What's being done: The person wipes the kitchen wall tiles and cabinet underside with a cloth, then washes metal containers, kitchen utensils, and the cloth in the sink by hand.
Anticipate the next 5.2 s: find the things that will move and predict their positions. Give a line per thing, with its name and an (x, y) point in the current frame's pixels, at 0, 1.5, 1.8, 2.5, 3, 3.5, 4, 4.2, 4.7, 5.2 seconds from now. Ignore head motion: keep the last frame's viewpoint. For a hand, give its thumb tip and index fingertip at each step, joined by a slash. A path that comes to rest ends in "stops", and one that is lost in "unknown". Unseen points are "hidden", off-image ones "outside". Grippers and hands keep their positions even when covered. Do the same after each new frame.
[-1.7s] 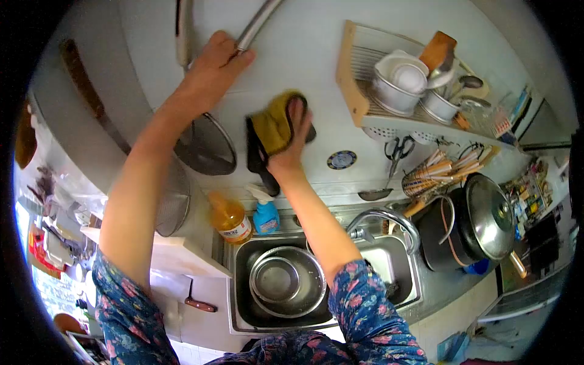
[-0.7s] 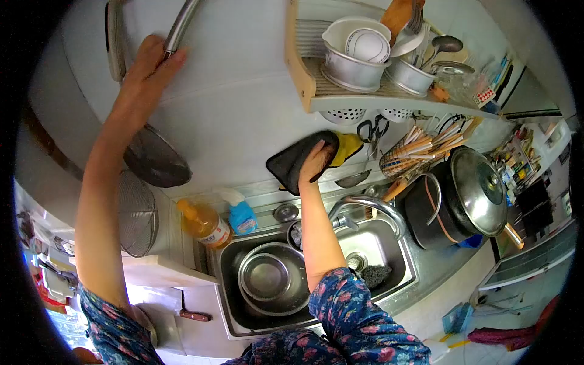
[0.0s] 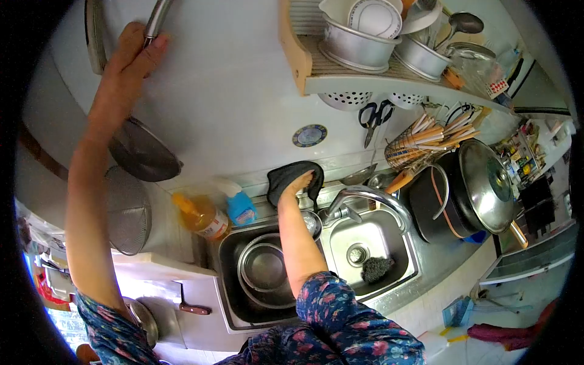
yellow and dark gray cloth: (294, 181) (278, 124) (298, 119) (232, 107) (233, 98) (209, 27) (222, 99) (244, 124) (200, 49) (242, 86)
fine mesh strainer with steel handle: (144, 151) (146, 148) (150, 149) (149, 149) (154, 150) (153, 156) (153, 156) (154, 157) (163, 153) (199, 154)
left hand: (163, 36)/(148, 47) (166, 38)/(149, 48) (167, 36)/(149, 51) (168, 38)/(147, 54) (165, 41)/(147, 53) (149, 33)/(144, 46) (146, 31)/(136, 54) (144, 33)/(136, 53) (144, 48)/(151, 59) (158, 44)/(159, 66)
right hand: (304, 168)/(302, 169) (292, 91)/(306, 76) (314, 81)/(348, 75) (202, 112)/(225, 106) (198, 90)/(223, 85) (181, 5)/(209, 11) (192, 99)/(192, 56) (220, 130)/(231, 76) (176, 44)/(173, 6) (217, 94)/(205, 64)

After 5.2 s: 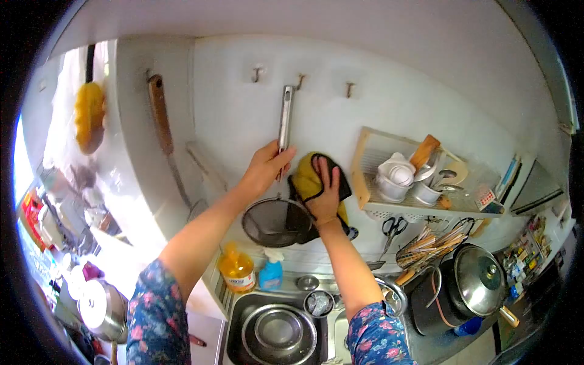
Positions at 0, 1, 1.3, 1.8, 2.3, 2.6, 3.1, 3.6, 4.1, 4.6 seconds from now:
yellow and dark gray cloth: (319, 190) (324, 244) (325, 290) (323, 336) (330, 356) (330, 362) outside outside outside outside
fine mesh strainer with steel handle: (276, 222) (249, 212) (259, 212) (307, 228) (317, 212) (323, 234) stops
perforated steel cup holder: (318, 304) (318, 304) (318, 304) (318, 304) (318, 304) (318, 304) (318, 304) (304, 333) (317, 331) (317, 333)
left hand: (291, 148)/(284, 160) (282, 158)/(274, 169) (281, 149)/(275, 163) (339, 152)/(331, 169) (343, 151)/(335, 165) (320, 208)/(310, 195) (250, 324)/(245, 324) (293, 332)/(283, 328) (310, 333)/(295, 329) (312, 331)/(301, 327)
right hand: (301, 189)/(301, 167) (322, 228)/(323, 233) (321, 286)/(320, 286) (317, 339)/(317, 338) (324, 358)/(323, 357) (326, 364)/(323, 363) outside outside outside outside

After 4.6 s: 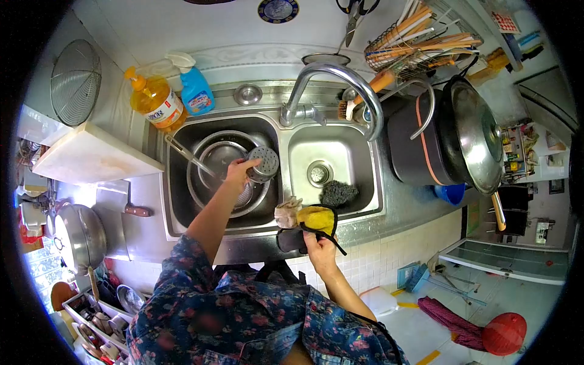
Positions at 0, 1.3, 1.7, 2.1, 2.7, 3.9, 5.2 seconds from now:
yellow and dark gray cloth: (308, 227) (320, 229) (323, 229) (328, 234) (318, 233) (305, 228) (276, 180)
perforated skimmer ladle with beige handle: (204, 169) (204, 169) (204, 169) (204, 169) (204, 169) (199, 173) (199, 193)
perforated steel cup holder: (262, 164) (310, 186) stops
crumpled translucent plastic wad: (262, 153) (262, 153) (267, 165) (307, 172) (309, 184) stops
chrome gooseneck faucet: (339, 70) (339, 70) (339, 70) (339, 70) (339, 70) (339, 70) (286, 84)
left hand: (258, 162)/(247, 158) (256, 176)/(260, 165) (261, 166)/(263, 158) (305, 168)/(304, 161) (234, 162)/(228, 151) (200, 169)/(195, 164) (185, 177)/(183, 178)
right hand: (304, 230)/(303, 226) (322, 230)/(320, 226) (324, 230)/(322, 227) (330, 235)/(328, 232) (312, 239)/(311, 232) (307, 230)/(306, 221) (270, 188)/(272, 150)

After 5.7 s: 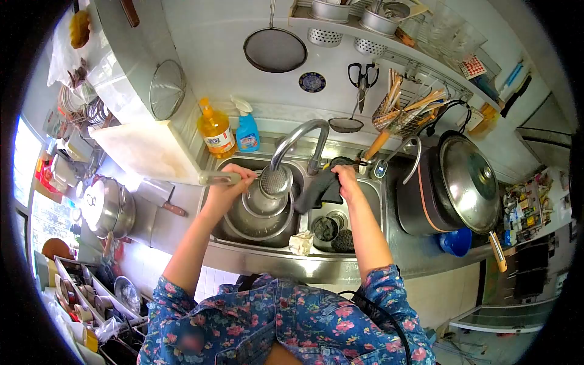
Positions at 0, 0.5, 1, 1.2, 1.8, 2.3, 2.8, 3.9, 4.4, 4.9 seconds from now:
yellow and dark gray cloth: (322, 186) (332, 187) (339, 208) (342, 197) (335, 189) (329, 197) (324, 223) (327, 236) (294, 220) (281, 231)
perforated skimmer ladle with beige handle: (250, 178) (250, 178) (262, 190) (258, 188) (244, 164) (226, 135) (206, 43) (200, 48) (208, 51) (208, 51)
left hand: (248, 179)/(244, 177) (251, 182)/(249, 177) (266, 196)/(264, 190) (258, 193)/(257, 187) (237, 153)/(236, 149) (224, 121)/(223, 122) (205, 7)/(206, 17) (197, 17)/(203, 15) (264, 208)/(268, 209) (278, 222)/(280, 214)
right hand: (333, 168)/(334, 169) (345, 173)/(345, 174) (349, 195)/(349, 195) (350, 184)/(351, 183) (342, 176)/(345, 177) (337, 187)/(338, 184) (329, 215)/(328, 212) (335, 238)/(336, 231) (299, 224)/(297, 219) (299, 232)/(302, 239)

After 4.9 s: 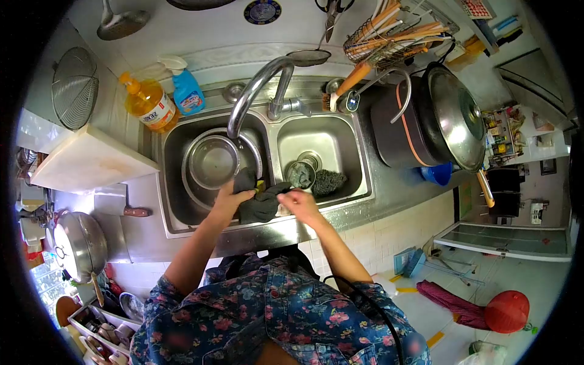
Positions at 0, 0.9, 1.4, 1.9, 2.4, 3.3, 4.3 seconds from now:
yellow and dark gray cloth: (258, 200) (288, 204) (278, 215) stops
perforated steel cup holder: (299, 174) (303, 165) (280, 161) (281, 152) (258, 152) (252, 148) (252, 145)
left hand: (253, 193)/(253, 182) (302, 198)/(287, 177) (268, 171)/(262, 149) (271, 162)/(256, 145) (261, 160)/(254, 148) (251, 150)/(248, 144) (249, 142)/(242, 134)
right hand: (280, 196)/(284, 201) (317, 166)/(320, 166) (301, 169)/(304, 157) (296, 163)/(301, 142) (281, 162)/(283, 141) (288, 100)/(286, 99) (278, 105)/(278, 110)

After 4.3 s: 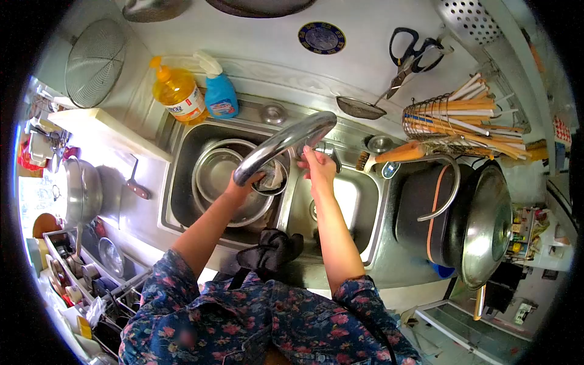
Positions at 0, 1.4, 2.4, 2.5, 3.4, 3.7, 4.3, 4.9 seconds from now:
perforated steel cup holder: (269, 176) (279, 157) stops
left hand: (266, 174)/(263, 162) (265, 149)/(263, 136) (260, 154)/(265, 143) (265, 154)/(270, 145) (271, 154)/(273, 149) (269, 159)/(272, 153) (268, 143)/(272, 144) (270, 152)/(272, 143)

